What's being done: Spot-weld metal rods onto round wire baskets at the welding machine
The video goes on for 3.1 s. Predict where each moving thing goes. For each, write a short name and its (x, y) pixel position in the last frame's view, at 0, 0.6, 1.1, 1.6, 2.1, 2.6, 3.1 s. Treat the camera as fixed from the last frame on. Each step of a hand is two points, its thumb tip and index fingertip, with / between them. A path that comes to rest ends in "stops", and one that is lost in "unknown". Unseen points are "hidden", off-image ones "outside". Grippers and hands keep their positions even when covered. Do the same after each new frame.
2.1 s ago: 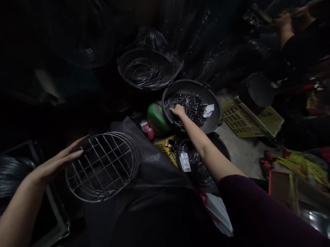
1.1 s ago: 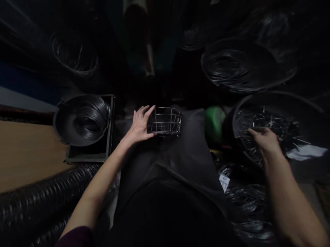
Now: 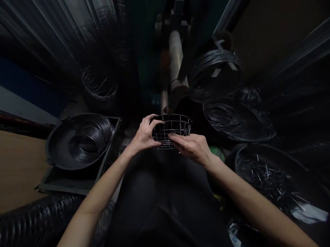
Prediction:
round wire basket: (172, 132) (169, 127) (167, 125) (167, 117) (157, 128) (167, 134) (169, 130)
left hand: (160, 142)/(163, 124) (160, 135)/(161, 117) (162, 129)/(161, 109) (160, 121)/(154, 99) (150, 136)/(139, 113) (162, 143)/(162, 126) (162, 139)/(163, 121)
right hand: (173, 141)/(167, 137) (171, 132)/(166, 128) (177, 124)/(178, 124) (186, 113)/(184, 114) (191, 169)/(189, 162) (168, 143)/(165, 134) (172, 138)/(166, 130)

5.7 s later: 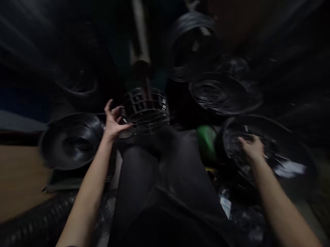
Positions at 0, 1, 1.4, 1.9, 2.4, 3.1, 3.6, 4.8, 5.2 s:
round wire basket: (146, 111) (150, 117) (149, 114) (147, 112) (144, 104) (142, 120) (147, 118) (147, 116) (144, 109)
left hand: (133, 124)/(112, 100) (146, 129)/(142, 109) (144, 124)/(141, 104) (144, 117)/(138, 98) (140, 107)/(131, 87) (135, 130)/(124, 109) (144, 129)/(140, 112) (144, 119)/(139, 102) (142, 110)/(137, 93)

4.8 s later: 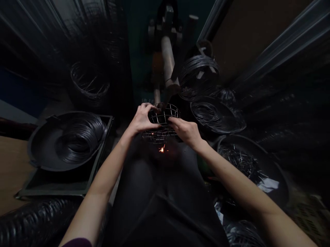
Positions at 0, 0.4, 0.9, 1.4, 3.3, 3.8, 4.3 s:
round wire basket: (162, 123) (159, 116) (158, 115) (159, 111) hidden hidden hidden
left hand: (159, 124)/(157, 109) (157, 116)/(155, 102) (158, 111)/(154, 96) (143, 123)/(133, 102) unknown
right hand: (170, 122)/(166, 119) (169, 113)/(169, 113) (168, 108)/(167, 106) (212, 153)/(214, 155) (226, 159)/(227, 158) (226, 151)/(226, 151) (233, 152)/(233, 149)

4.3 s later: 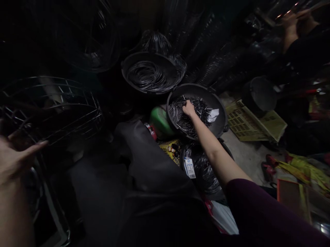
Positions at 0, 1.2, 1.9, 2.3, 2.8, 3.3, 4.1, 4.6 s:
round wire basket: hidden (81, 143) (66, 134) (66, 136) (59, 130) (55, 122) (63, 146) (63, 138)
right hand: (182, 108)/(182, 104) (87, 153)/(85, 146) (72, 141)/(68, 137) (71, 138)/(68, 132) (65, 118)/(71, 115) (102, 123)/(107, 129) (74, 153)/(71, 144) (72, 142)/(70, 136)

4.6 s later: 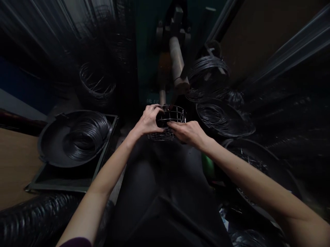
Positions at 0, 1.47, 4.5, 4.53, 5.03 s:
round wire basket: (168, 123) (162, 113) (163, 159) stops
left hand: (163, 129)/(163, 114) (153, 97)/(152, 93) outside outside unknown
right hand: (173, 128)/(168, 124) (181, 95)/(177, 95) unknown

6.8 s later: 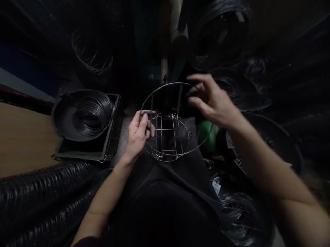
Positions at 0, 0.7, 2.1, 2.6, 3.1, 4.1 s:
round wire basket: (167, 137) (167, 138) (148, 121) (148, 121) (167, 134) (171, 133)
large wire ring: (175, 119) (167, 136) (147, 119) (147, 119) (166, 132) (171, 133)
thin wire ring: hidden hidden (86, 123) (86, 123) (43, 114) (170, 135)
left hand: (150, 113)/(155, 113) (149, 133)/(145, 126) (99, 123)/(95, 122) (82, 122)/(85, 125) (27, 121)/(31, 118) (158, 119)/(159, 116)
right hand: (185, 102)/(181, 88) (182, 120)/(177, 115) unknown

